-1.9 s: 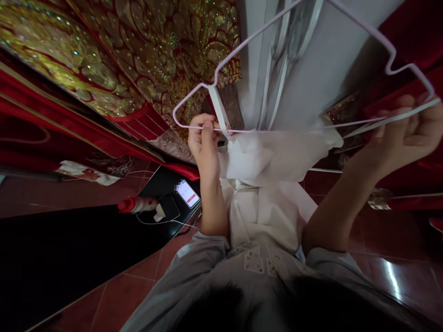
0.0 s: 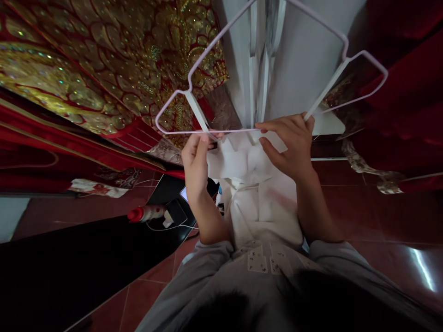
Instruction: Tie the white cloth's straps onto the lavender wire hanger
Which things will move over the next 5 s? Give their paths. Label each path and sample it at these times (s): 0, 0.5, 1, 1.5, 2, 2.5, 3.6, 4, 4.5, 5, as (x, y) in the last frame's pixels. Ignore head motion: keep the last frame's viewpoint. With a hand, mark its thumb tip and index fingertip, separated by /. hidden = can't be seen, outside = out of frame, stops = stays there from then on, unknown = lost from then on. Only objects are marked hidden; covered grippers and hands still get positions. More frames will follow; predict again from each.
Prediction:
lavender wire hanger: (271, 70) (270, 69) (263, 66) (269, 65) (269, 65) (272, 63) (281, 66) (277, 64) (275, 64) (270, 65)
left hand: (202, 132)/(214, 138) (119, 105)/(142, 87) (189, 119)/(203, 121) (195, 117)/(206, 127) (195, 118)/(207, 127) (195, 117)/(208, 127) (196, 91)/(203, 104) (182, 117)/(194, 123) (182, 119)/(195, 129) (177, 119)/(191, 129)
right hand: (262, 137)/(253, 129) (262, 136)/(254, 128) (294, 130)/(267, 122) (392, 31)/(387, 44) outside/(390, 45) outside/(392, 103) (271, 134)/(281, 115) (266, 141)/(275, 118) (387, 87)/(406, 68) (329, 87)/(352, 55)

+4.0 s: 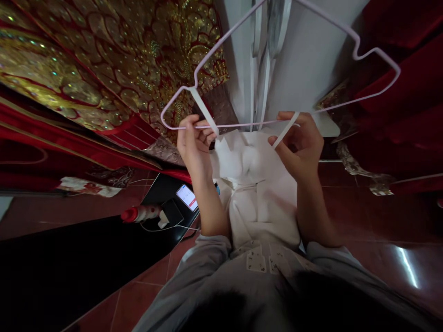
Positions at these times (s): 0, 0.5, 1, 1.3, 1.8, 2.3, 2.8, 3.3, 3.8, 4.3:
left hand: (182, 115)/(195, 122) (182, 118)/(195, 128) (177, 118)/(191, 128) (183, 119)/(194, 127) (213, 145)/(220, 140) (155, 131)/(160, 118) (204, 124)/(206, 124) (197, 122)/(202, 124) (199, 121)/(204, 124) (166, 133)/(158, 122)
right hand: (267, 142)/(276, 120) (383, 93)/(401, 76) (328, 91)/(352, 61) (264, 147)/(258, 126) (253, 150)/(253, 124) (258, 147)/(257, 123) (306, 127)/(327, 98) (367, 65)/(388, 22) (261, 146)/(266, 111) (267, 144)/(284, 104)

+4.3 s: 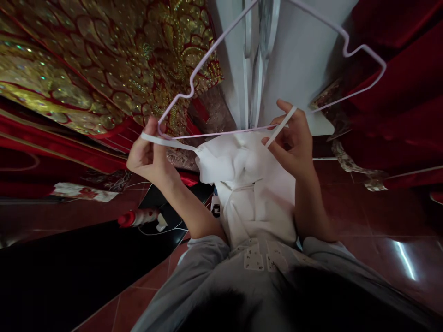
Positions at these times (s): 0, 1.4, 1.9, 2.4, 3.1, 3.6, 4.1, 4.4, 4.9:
lavender wire hanger: (270, 66) (267, 66) (266, 67) (267, 69) (269, 67) (255, 67) (259, 65) (266, 62) (269, 65)
left hand: (160, 135)/(152, 124) (188, 125)/(185, 132) (186, 125)/(182, 132) (207, 141)/(217, 138) (162, 140)/(152, 123) (190, 127)/(195, 130) (192, 127)/(196, 133) (189, 125)/(196, 132) (198, 127)/(202, 131)
right hand: (262, 144)/(277, 104) (349, 82)/(372, 74) (317, 105)/(335, 85) (260, 140)/(256, 138) (263, 140)/(259, 141) (324, 112)/(332, 91) (363, 70)/(400, 18) (348, 112)/(378, 82) (284, 130)/(288, 110)

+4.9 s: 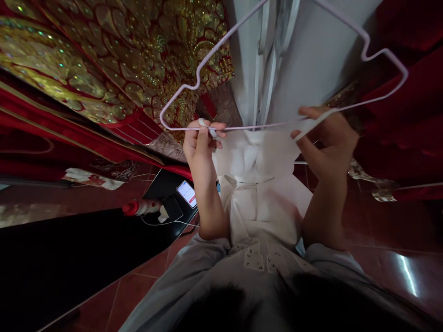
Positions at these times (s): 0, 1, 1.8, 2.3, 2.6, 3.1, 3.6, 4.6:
lavender wire hanger: (284, 63) (289, 63) (287, 60) (278, 61) (278, 61) (275, 65) (278, 65) (270, 64)
left hand: (206, 122)/(209, 127) (172, 87)/(181, 86) (175, 116)/(181, 121) (173, 114)/(180, 121) (178, 116)/(184, 123) (203, 127)/(209, 121) (137, 113)/(170, 93) (199, 119)/(208, 125)
right hand: (293, 132)/(299, 111) (294, 132)/(294, 125) (427, 73)/(426, 65) (368, 90)/(393, 63) (321, 101)/(395, 11) (255, 142)/(251, 127) (259, 140)/(252, 127) (321, 123)/(335, 102)

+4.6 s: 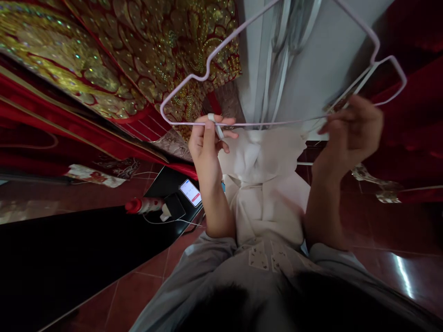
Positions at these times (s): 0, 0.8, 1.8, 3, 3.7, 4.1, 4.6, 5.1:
lavender wire hanger: (288, 61) (290, 59) (289, 65) (296, 58) (299, 63) (301, 65) (295, 64) (293, 64)
left hand: (211, 116)/(220, 122) (209, 112)/(216, 126) (194, 101)/(178, 99) (191, 105)/(186, 116) (203, 109)/(188, 116) (220, 127)/(223, 129) (145, 98)/(180, 88) (214, 112)/(225, 117)
right hand: (334, 122)/(350, 100) outside (295, 138)/(298, 116) (380, 113)/(429, 93) (336, 105)/(366, 62) (265, 143)/(262, 126) (266, 143)/(262, 127) (267, 147)/(264, 128)

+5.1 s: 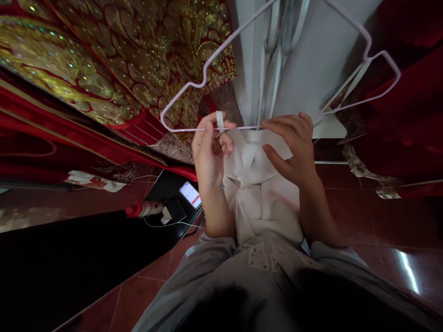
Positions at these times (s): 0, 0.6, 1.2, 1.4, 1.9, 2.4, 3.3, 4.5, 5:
lavender wire hanger: (285, 65) (284, 62) (297, 59) (288, 63) (298, 60) (301, 60) (292, 59) (286, 63) (297, 62)
left hand: (209, 115)/(221, 119) (218, 114)/(222, 112) (227, 116)/(223, 105) (210, 121)/(202, 106) (209, 122)/(184, 102) (212, 109)/(200, 88) (212, 122)/(219, 131) (214, 124)/(216, 129) (199, 145)/(221, 134)
right hand: (264, 148)/(260, 129) (314, 124)/(314, 120) unknown

